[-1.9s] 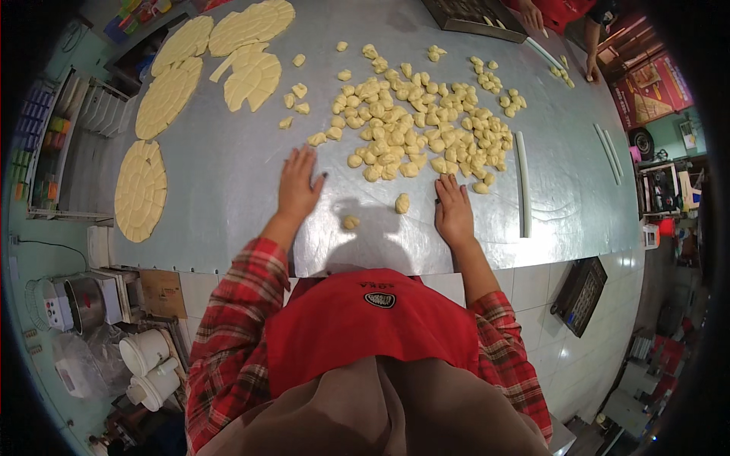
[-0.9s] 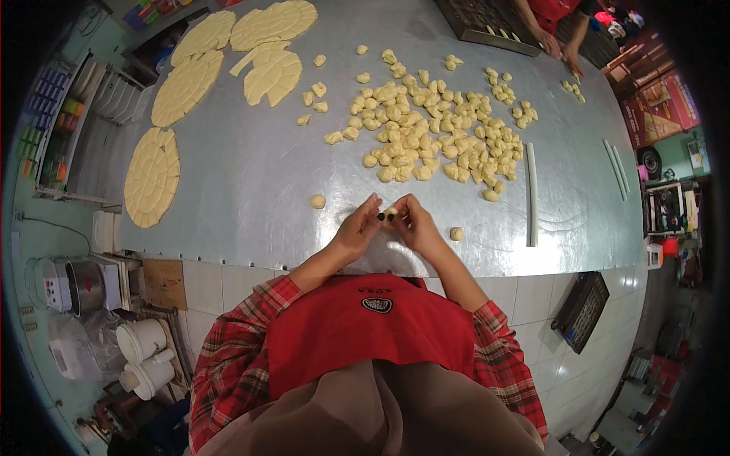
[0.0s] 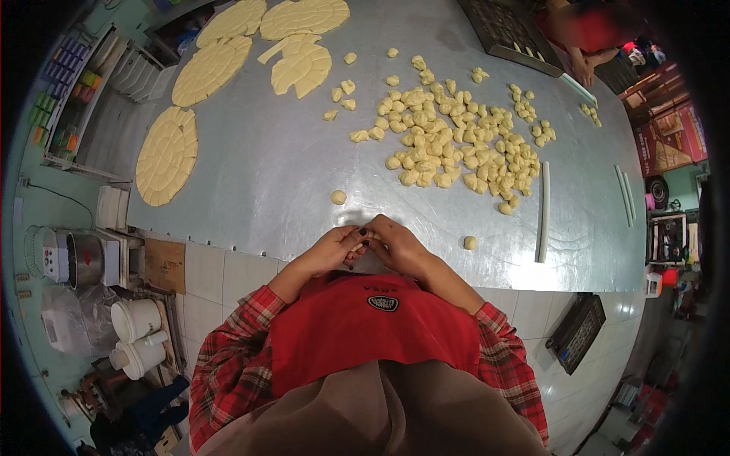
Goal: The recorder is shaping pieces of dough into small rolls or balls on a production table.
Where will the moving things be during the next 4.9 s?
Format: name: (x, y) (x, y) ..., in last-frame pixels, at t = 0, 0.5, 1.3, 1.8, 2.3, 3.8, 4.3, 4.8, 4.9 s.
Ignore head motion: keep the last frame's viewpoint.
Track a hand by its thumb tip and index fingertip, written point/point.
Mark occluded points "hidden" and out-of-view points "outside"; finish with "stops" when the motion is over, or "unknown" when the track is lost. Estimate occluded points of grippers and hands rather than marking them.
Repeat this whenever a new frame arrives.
cut yellow dough piece: hidden hidden hidden (278, 81) (292, 85) (247, 162) (300, 205) hidden hidden
left hand: (361, 231)/(368, 241) (315, 207)/(310, 184) (319, 217)/(323, 201) (434, 82)/(433, 57) (291, 70)/(276, 66) (266, 168)/(274, 173) (291, 197)/(295, 206) (290, 151)/(292, 133) (273, 154)/(274, 137)
right hand: (371, 243)/(365, 230) (412, 244)/(408, 222) (454, 261)/(457, 244) (518, 124)/(517, 117) (440, 180)/(432, 164) (272, 167)/(259, 155) (306, 214)/(308, 207) (325, 196)/(320, 175) (338, 209)/(332, 188)

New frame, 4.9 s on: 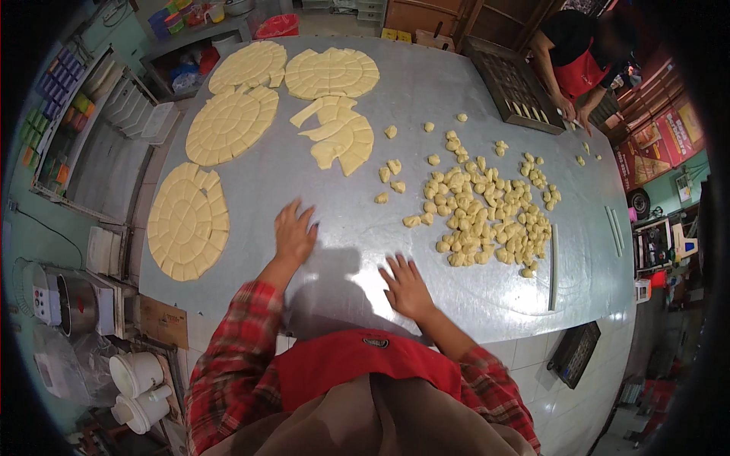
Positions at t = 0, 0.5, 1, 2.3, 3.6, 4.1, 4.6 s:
cut yellow dough piece: (323, 156) (334, 148) (330, 153) hidden (390, 223) hidden hidden
narrow yellow dough strip: (303, 115) (303, 115) (303, 115) (303, 115) (303, 115) (321, 111) (282, 141)
left hand: (319, 232)/(319, 215) (346, 165)/(333, 146) (333, 160)/(326, 155) (307, 273)/(313, 262) (385, 224)/(389, 224) (326, 113)/(316, 109) (278, 150)/(276, 150)
right hand: (392, 289)/(385, 270) (466, 232)/(472, 209) (410, 269)/(407, 254) (409, 305)/(402, 291) (403, 233)/(398, 219) (390, 264)/(384, 245) (386, 262)/(380, 251)

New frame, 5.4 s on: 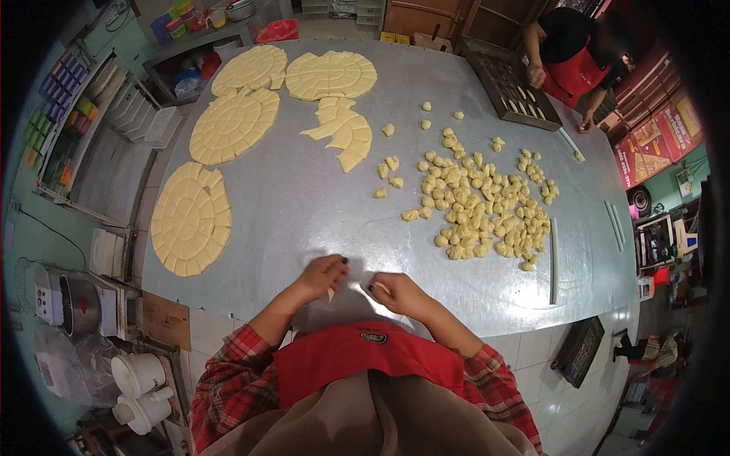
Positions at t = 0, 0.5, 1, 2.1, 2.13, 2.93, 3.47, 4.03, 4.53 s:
yellow dough wedge: (316, 132) (316, 132) (316, 132) (334, 134) (333, 134) (340, 266) (329, 321) (318, 378) hidden
left hand: (342, 261)/(345, 272) (349, 218)/(346, 199) (363, 217)/(363, 207) (337, 135)/(331, 137) (334, 131)/(331, 135) (347, 273)/(344, 258) (340, 324)/(343, 337) (312, 371)/(319, 370) (394, 308)/(394, 287)
right hand: (376, 287)/(374, 283) (414, 270)/(409, 252) (406, 259)/(401, 243) (418, 250)/(418, 234) (418, 250)/(418, 234) (357, 265)/(351, 258) (343, 333)/(322, 330) (326, 370)/(320, 369) (443, 310)/(434, 294)

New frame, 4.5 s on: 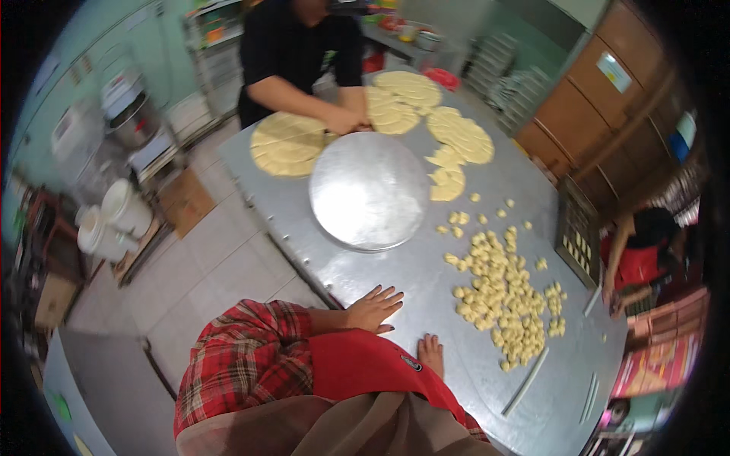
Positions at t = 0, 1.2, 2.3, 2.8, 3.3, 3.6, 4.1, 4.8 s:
cut yellow dough piece: hidden hidden hidden hidden hidden (449, 175) (444, 176) (441, 249)
left hand: (387, 316)/(400, 301) (462, 256)/(470, 243) (435, 289)/(435, 293) (386, 302)/(394, 293) (402, 278)/(408, 272) (473, 230)/(481, 217) (434, 180)/(439, 174) (432, 250)/(430, 255)
right hand: (418, 353)/(421, 335) (475, 283)/(479, 270) (433, 298)/(444, 277) (436, 363)/(440, 349) (426, 358)/(430, 342) (519, 309)/(521, 298) (453, 334)/(458, 318) (443, 309)/(456, 287)

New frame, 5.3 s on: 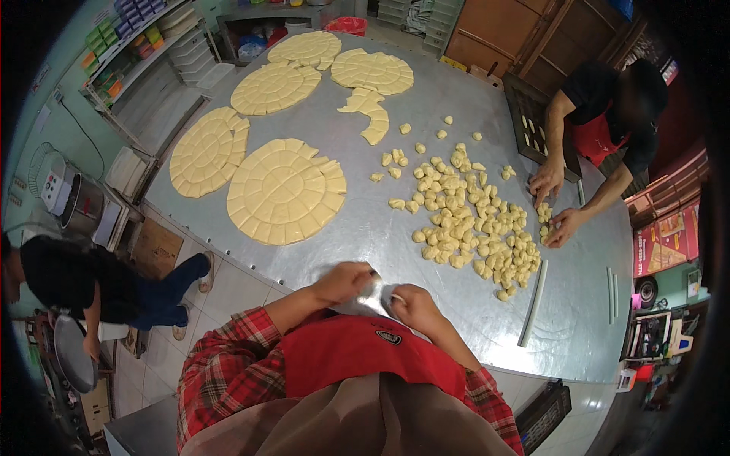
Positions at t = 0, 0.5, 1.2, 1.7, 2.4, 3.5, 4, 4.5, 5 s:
cut yellow dough piece: (372, 136) (372, 136) (372, 136) (367, 152) (354, 265) hidden hidden hidden hidden
cut yellow dough piece: hidden hidden hidden hidden (368, 94) (368, 94) (361, 93) (343, 51) (401, 246)
left hand: (363, 273)/(362, 276) (377, 236)/(383, 219) (376, 149)/(365, 135) (363, 162)/(364, 160) (353, 273)/(358, 271) (366, 121)/(366, 113) (362, 95)/(349, 93) (345, 57)/(345, 50) (403, 251)/(408, 256)
right hand: (397, 301)/(396, 295) (410, 282)/(408, 266) (516, 214)/(525, 194) (408, 269)/(404, 249) (413, 311)/(414, 304) (530, 242)/(547, 221) (457, 282)/(464, 267) (459, 271)/(465, 255) (401, 265)/(406, 243)

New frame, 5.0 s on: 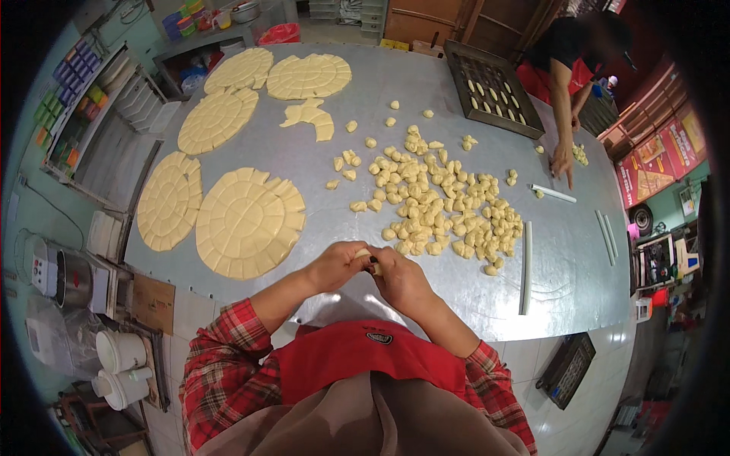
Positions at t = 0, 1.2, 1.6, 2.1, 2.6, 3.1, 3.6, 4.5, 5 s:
cut yellow dough piece: (365, 256) (407, 239) hidden hidden hidden hidden hidden hidden hidden
cut yellow dough piece: (292, 115) (292, 115) (300, 110) (289, 129) (358, 280) (367, 276) (375, 274) hidden hidden
cut yellow dough piece: hidden hidden hidden (312, 105) (312, 105) (312, 105) (312, 105) (308, 77) (373, 246)
left hand: (372, 258)/(378, 261) (394, 241)/(398, 239) (296, 113)/(295, 101) (291, 143)/(291, 140) (363, 284)/(361, 293) (351, 290)/(352, 264) (378, 272)/(373, 266) (319, 88)/(309, 85) (374, 247)/(381, 242)
right hand: (374, 272)/(373, 250) (427, 251)/(424, 239) (470, 244)/(471, 222) (413, 271)/(405, 255) (370, 293)/(368, 280) (422, 320)/(418, 300) (420, 297)/(422, 277) (442, 254)/(440, 236) (381, 263)/(378, 234)

